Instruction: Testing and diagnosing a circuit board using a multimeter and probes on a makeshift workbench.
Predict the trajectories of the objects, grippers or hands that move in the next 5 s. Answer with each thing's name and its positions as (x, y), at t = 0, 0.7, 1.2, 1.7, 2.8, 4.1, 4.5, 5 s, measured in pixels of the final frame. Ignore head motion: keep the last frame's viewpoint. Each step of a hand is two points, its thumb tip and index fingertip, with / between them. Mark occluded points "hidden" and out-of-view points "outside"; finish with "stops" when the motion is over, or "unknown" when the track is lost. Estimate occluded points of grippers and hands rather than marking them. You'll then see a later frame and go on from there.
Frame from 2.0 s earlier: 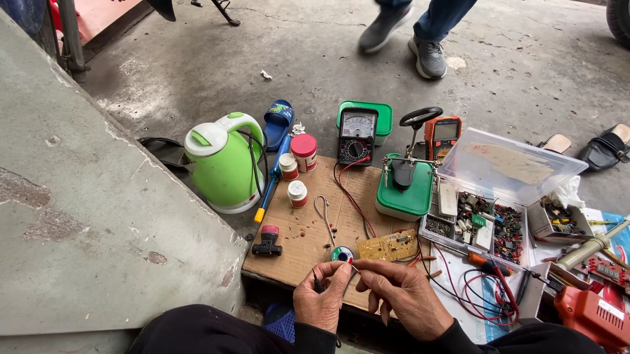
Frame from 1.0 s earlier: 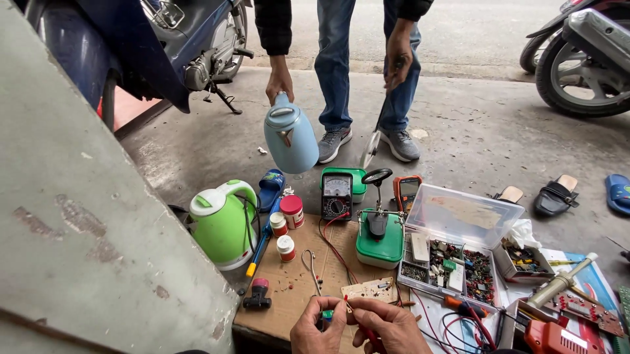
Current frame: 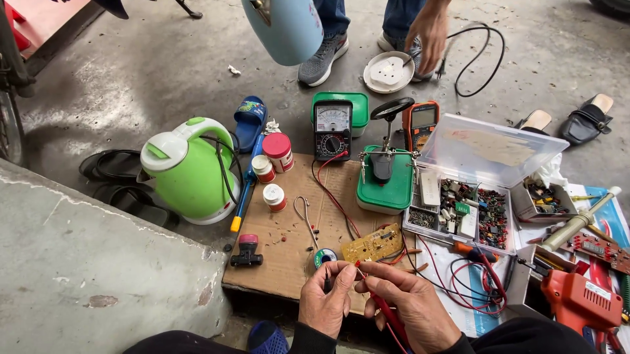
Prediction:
red multimeter probe: (386, 310) (385, 314) (385, 310) (385, 310) (408, 231) (408, 231) (397, 228) (398, 231)
black multimeter probe: (328, 281) (334, 291) (336, 288) (336, 289) (305, 213) (337, 209) stops
small red electronic component: (357, 264) (358, 268) (358, 268) (361, 269) (380, 193) (383, 195) (372, 195) (373, 196)
left hand: (352, 267)/(353, 274) (353, 273)/(352, 276) (352, 275)/(349, 278) (357, 273)/(350, 274) (341, 199)/(347, 196) (366, 205)/(364, 207) stops
right hand: (367, 280)/(357, 268) (368, 284)/(359, 273) (368, 286)/(361, 275) (371, 285)/(363, 273) (392, 209)/(379, 199) (393, 206)/(385, 201) (383, 205)/(373, 202) (384, 209)/(374, 203)

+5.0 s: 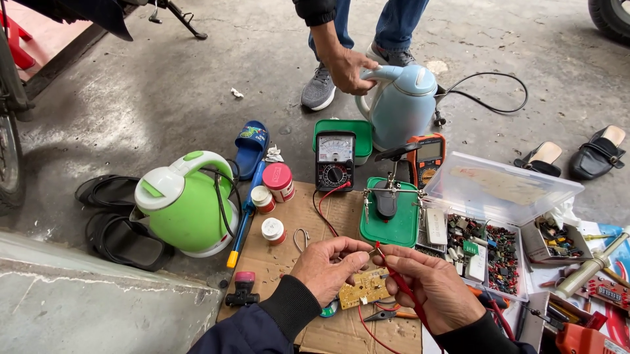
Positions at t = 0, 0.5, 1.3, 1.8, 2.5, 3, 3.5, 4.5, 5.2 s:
red multimeter probe: (404, 285) (401, 288) (396, 290) (393, 291) (391, 291) (392, 292) (395, 290) (518, 295) (526, 298)
black multimeter probe: (340, 256) (341, 256) (343, 255) (342, 256) (341, 256) (341, 256) (341, 255) (462, 237) (468, 230)
small red electronic component: (377, 245) (375, 247) (371, 248) (367, 253) (364, 254) (365, 253) (368, 253) (505, 238) (512, 230)
left hand: (365, 255)/(371, 254) (364, 257)/(369, 257) (359, 254)/(364, 259) (355, 258)/(359, 262) (355, 258)/(357, 264) (354, 258)/(358, 264) (355, 259)/(359, 263) (486, 243)/(488, 247) (493, 236)/(493, 239)
right hand: (389, 261)/(379, 251) (387, 263)/(377, 253) (382, 264)/(371, 254) (379, 268)/(370, 257) (377, 269)/(370, 260) (377, 270)/(371, 261) (380, 268)/(371, 260) (514, 264)/(499, 242) (519, 258)/(506, 236)

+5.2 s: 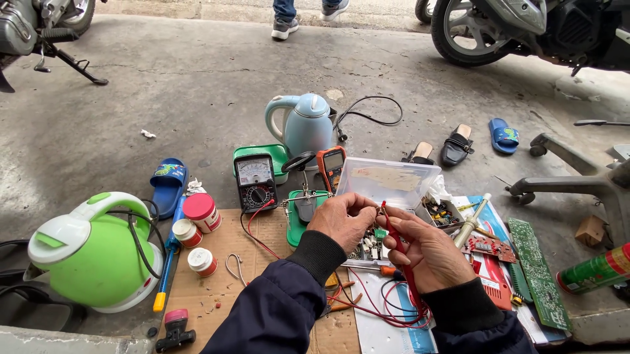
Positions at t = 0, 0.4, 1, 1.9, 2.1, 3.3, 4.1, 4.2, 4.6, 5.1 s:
red multimeter probe: (402, 252) (390, 252) (372, 253) (371, 261) (371, 261) (371, 257) (370, 251) stops
black multimeter probe: (354, 210) (339, 200) (317, 204) (315, 207) (315, 207) (309, 211) (311, 224) stops
small red electronic component: (383, 204) (366, 207) hidden hidden hidden (347, 218) stops
left hand: (370, 210)/(373, 214) (365, 199)/(365, 209) (346, 207)/(343, 211) (348, 213)/(336, 219) (347, 215)/(340, 220) (314, 189)/(319, 203) (338, 222)/(343, 220) stops
right hand: (390, 223)/(382, 210) (377, 225)/(365, 213) (359, 232)/(346, 220) (356, 236)/(345, 228) (356, 237)/(344, 230) (357, 235)/(347, 226) stops

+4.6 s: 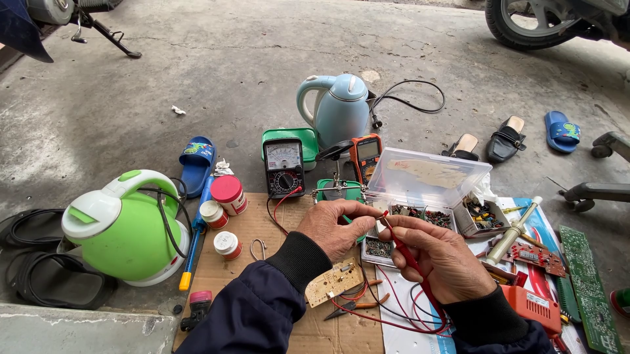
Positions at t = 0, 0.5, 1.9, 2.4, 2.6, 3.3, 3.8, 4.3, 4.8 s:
red multimeter probe: (408, 256) (406, 256) hidden hidden hidden (304, 289) (299, 269) (310, 262) (326, 259)
black multimeter probe: (345, 220) (344, 220) (344, 223) (343, 224) (343, 224) (212, 271) (242, 310) (268, 277) (271, 270)
left hand: (373, 220)/(381, 220) (371, 219)/(380, 221) (369, 222)/(380, 217) (366, 221)/(377, 218) (366, 221)/(377, 218) (225, 222)/(230, 234) (254, 304)/(253, 300) (276, 276)/(271, 275) (276, 271)/(273, 269)
right hand: (397, 233)/(384, 220) (396, 233)/(383, 221) (398, 232)/(384, 222) (396, 233)/(382, 224) (396, 233)/(382, 223) (306, 286)/(296, 284) (305, 267)/(296, 270) (300, 262)/(309, 270) (316, 259)/(313, 255)

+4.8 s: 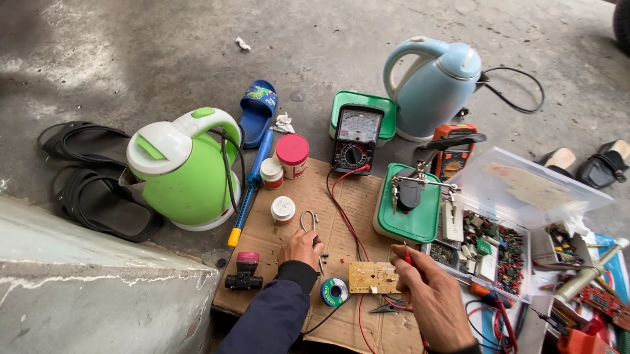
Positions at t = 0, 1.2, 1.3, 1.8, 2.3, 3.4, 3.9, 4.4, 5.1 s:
red multimeter probe: (408, 261) hidden hidden hidden hidden (467, 293) (469, 290) (475, 286) (471, 284)
black multimeter probe: (315, 242) (405, 221) (403, 218) (373, 218) (379, 218) (394, 221) (400, 218) (399, 232) (402, 237)
small red electronic component: hidden hidden hidden hidden hidden hidden (435, 234) (447, 229) (445, 233)
left hand: (320, 245)/(318, 241) (449, 241)/(444, 220) (446, 239)/(440, 219) (414, 218)/(407, 215) (420, 223)/(414, 221) (440, 241)/(426, 241) (446, 218)/(424, 224) (431, 223)/(433, 237) (436, 241)/(438, 238)
right hand: (399, 259)/(390, 250) (465, 256)/(441, 233) (461, 253)/(437, 232) (445, 246)/(426, 222) (464, 248)/(445, 236) (446, 259)/(425, 249) (449, 252)/(432, 242) (459, 250)/(443, 238) (456, 251)/(439, 240)

